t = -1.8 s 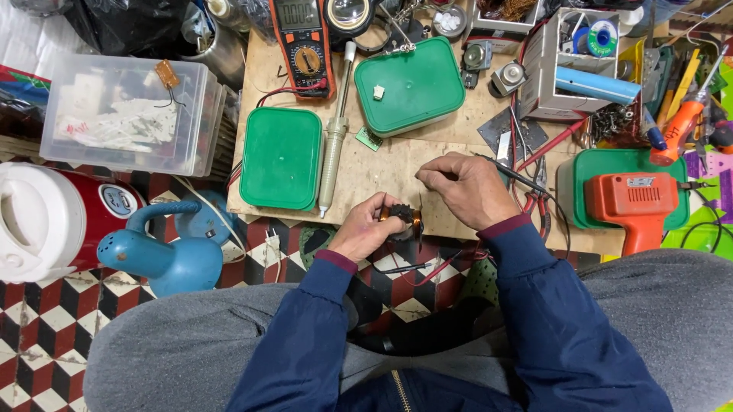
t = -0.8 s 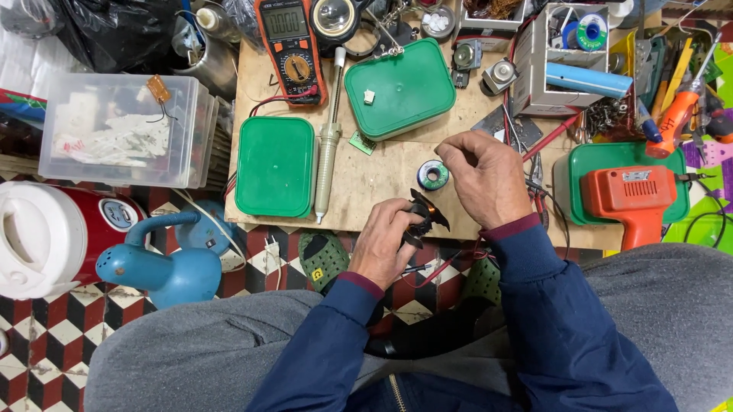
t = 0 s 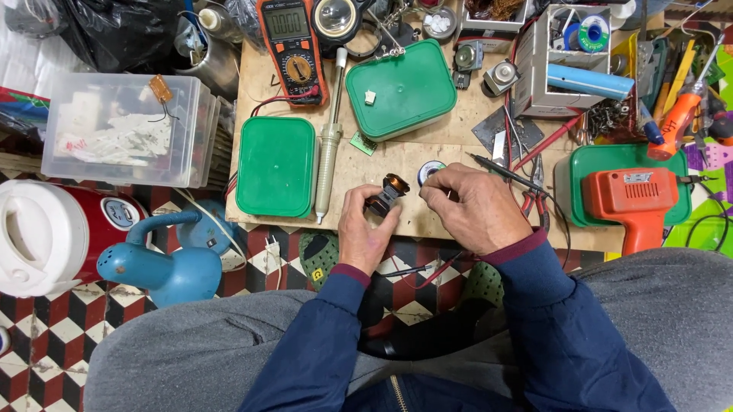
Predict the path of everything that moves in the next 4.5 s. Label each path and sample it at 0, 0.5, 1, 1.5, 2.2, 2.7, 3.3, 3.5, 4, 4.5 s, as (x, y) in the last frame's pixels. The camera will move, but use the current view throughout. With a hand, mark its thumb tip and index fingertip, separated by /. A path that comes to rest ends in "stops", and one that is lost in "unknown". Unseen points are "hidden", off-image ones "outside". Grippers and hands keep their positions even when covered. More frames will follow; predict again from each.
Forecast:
black motor stator with copper windings: (387, 196) (373, 186) (376, 188) (381, 190) (395, 204) (384, 190) (374, 174) (375, 172) (399, 194) (402, 198)
left hand: (399, 208)/(381, 191) (381, 190)/(364, 182) (368, 186)/(368, 182) (363, 183)/(376, 181) (392, 188)/(397, 176) (375, 174)/(376, 164) (354, 159)/(366, 161) (352, 158)/(370, 159) (381, 172)/(393, 173) (398, 180)/(398, 173)
right hand: (429, 190)/(427, 200) (430, 196)/(429, 206) (428, 197)/(426, 204) (426, 192)/(419, 197) (416, 150)/(416, 160) (404, 176)/(415, 193) (415, 204)/(422, 219) (425, 201)/(431, 216) (422, 152)/(425, 164) (426, 151)/(434, 164)

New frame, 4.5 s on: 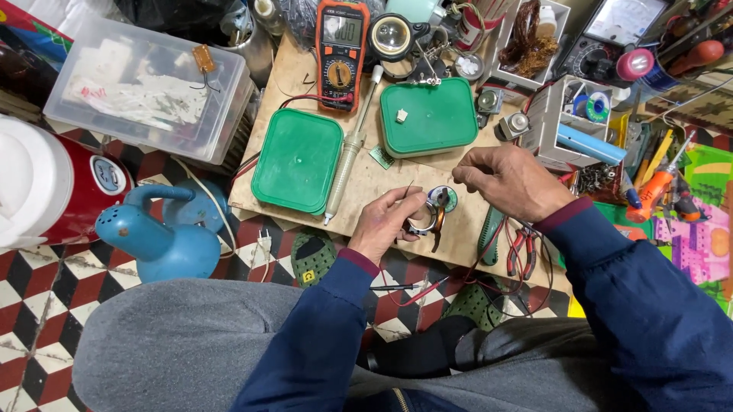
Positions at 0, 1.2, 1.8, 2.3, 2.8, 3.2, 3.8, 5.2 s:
black motor stator with copper windings: (423, 214) (420, 212) (425, 199) (421, 196) (413, 186) (417, 188) (428, 193) (423, 192)
left hand: (425, 196)/(419, 190) (423, 196)/(414, 185) (422, 181)/(415, 177) (421, 179)/(412, 168) (410, 176)/(397, 158) (414, 183)/(404, 162) (423, 181)/(413, 177) (417, 174)/(410, 180)
right hand: (461, 173)/(463, 186) (464, 171)/(465, 183) (471, 180)/(468, 197) (466, 196)/(464, 208) (461, 230)/(456, 240) (470, 238)/(464, 247) (475, 232)/(466, 241) (464, 237)/(458, 248)

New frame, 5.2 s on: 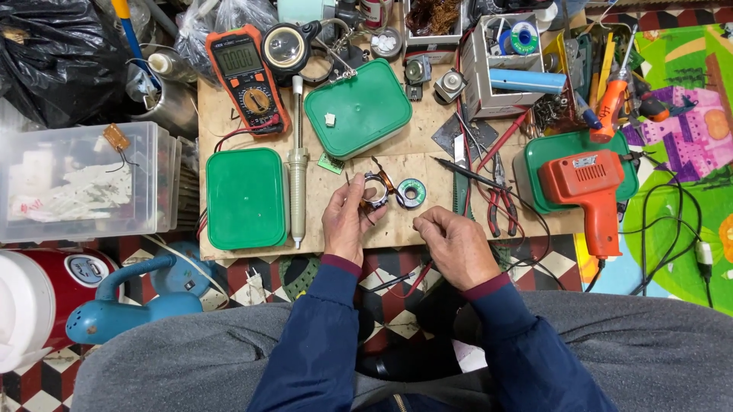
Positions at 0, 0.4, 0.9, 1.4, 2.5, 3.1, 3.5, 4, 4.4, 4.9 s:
black motor stator with copper windings: (373, 190) (377, 196) (379, 209) (382, 209) (385, 222) (367, 207) (364, 207) (390, 228) (393, 232) (384, 223)
left hand: (359, 176)/(360, 182) (358, 183)/(369, 195) (367, 196)/(384, 210) (368, 189)/(388, 208) (389, 220)/(382, 203) (365, 197)/(357, 197) (363, 193)/(357, 196) (395, 216)/(392, 211) (405, 228)/(397, 221) (391, 217)/(381, 207)
right hand: (421, 224)/(419, 236) (417, 218)/(416, 228) (420, 201)/(418, 213) (413, 202)/(409, 212) (402, 201)/(407, 214) (400, 230)/(398, 242) (394, 238)/(392, 249) (405, 192)/(400, 193) (413, 179)/(410, 179) (418, 204)/(415, 217)

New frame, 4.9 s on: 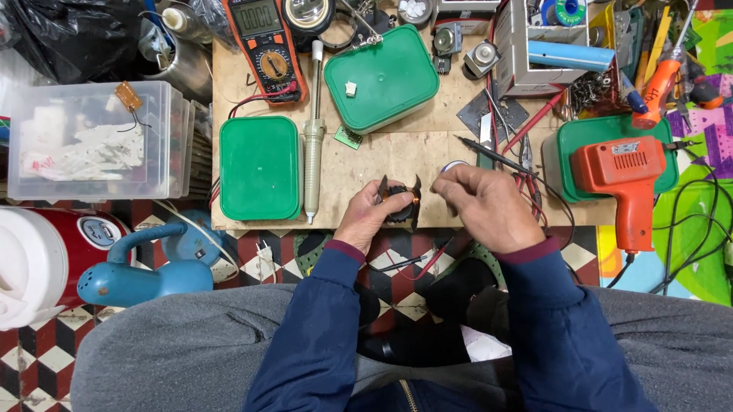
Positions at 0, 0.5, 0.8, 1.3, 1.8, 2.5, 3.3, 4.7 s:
black motor stator with copper windings: (401, 204) (389, 191) (387, 188) (414, 208) (412, 216) (392, 199) (389, 195) (416, 211)
left hand: (409, 198)/(399, 187) (388, 174)/(383, 177) (383, 171)/(380, 175) (417, 188)/(415, 189) (421, 207)/(412, 203) (395, 181)/(387, 185) (388, 174)/(383, 185) (425, 214)/(416, 198)
right hand: (441, 186)/(437, 199) (428, 224)/(422, 236) (423, 231)/(417, 241) (439, 195)/(426, 201) (441, 169)/(435, 172) (425, 222)/(422, 233) (420, 224)/(415, 230) (454, 170)/(446, 175)

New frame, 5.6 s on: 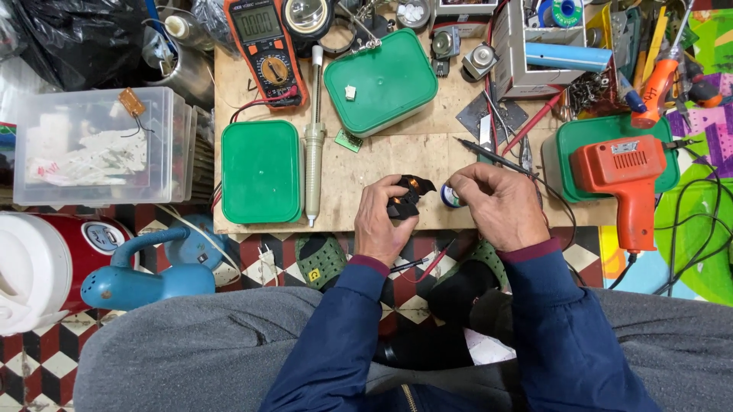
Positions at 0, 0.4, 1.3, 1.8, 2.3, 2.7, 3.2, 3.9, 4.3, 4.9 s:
black motor stator with copper windings: (408, 197) (399, 190) (396, 185) (398, 190) (416, 214) (414, 211) (397, 199) (404, 198) (416, 215) (403, 207)
left hand: (413, 213)/(405, 193) (409, 198)/(397, 189) (401, 175)/(385, 179) (394, 173)/(388, 184) (418, 204)/(415, 200) (416, 207)/(407, 199) (397, 190)/(392, 188) (398, 183)/(398, 184) (418, 205)/(415, 206) (402, 198)/(396, 198)
right hand: (461, 184)/(454, 190) (462, 194)/(457, 201) (440, 207)/(433, 213) (434, 212)/(425, 215) (437, 178)/(430, 178) (441, 180)/(436, 182) (431, 212)/(425, 217) (431, 208)/(422, 210) (446, 172)/(439, 174) (437, 197)/(427, 204)

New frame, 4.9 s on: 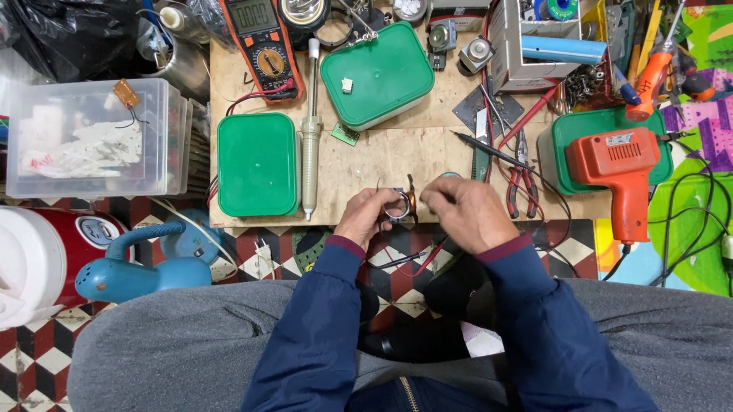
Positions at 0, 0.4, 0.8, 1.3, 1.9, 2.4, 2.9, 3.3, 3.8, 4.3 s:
black motor stator with copper windings: (399, 204) (388, 195) (390, 189) (398, 196) (411, 208) (410, 196) (386, 181) (381, 178) (409, 199) (360, 176)
left hand: (397, 194)/(392, 195) (382, 181)/(382, 186) (380, 175)/(386, 186) (387, 175)/(396, 190) (412, 224)/(412, 202) (406, 214)/(408, 203) (389, 195)/(386, 193) (385, 191)/(383, 191) (407, 209)/(406, 206) (369, 184)/(354, 160)
right hand: (432, 193)/(423, 200) (421, 224)/(414, 227) (426, 216)/(419, 217) (431, 207)/(421, 208) (444, 160)/(438, 162) (438, 163)/(430, 169) (431, 192)/(426, 202) (426, 198)/(420, 208) (449, 148)/(435, 153) (457, 175)/(451, 180)

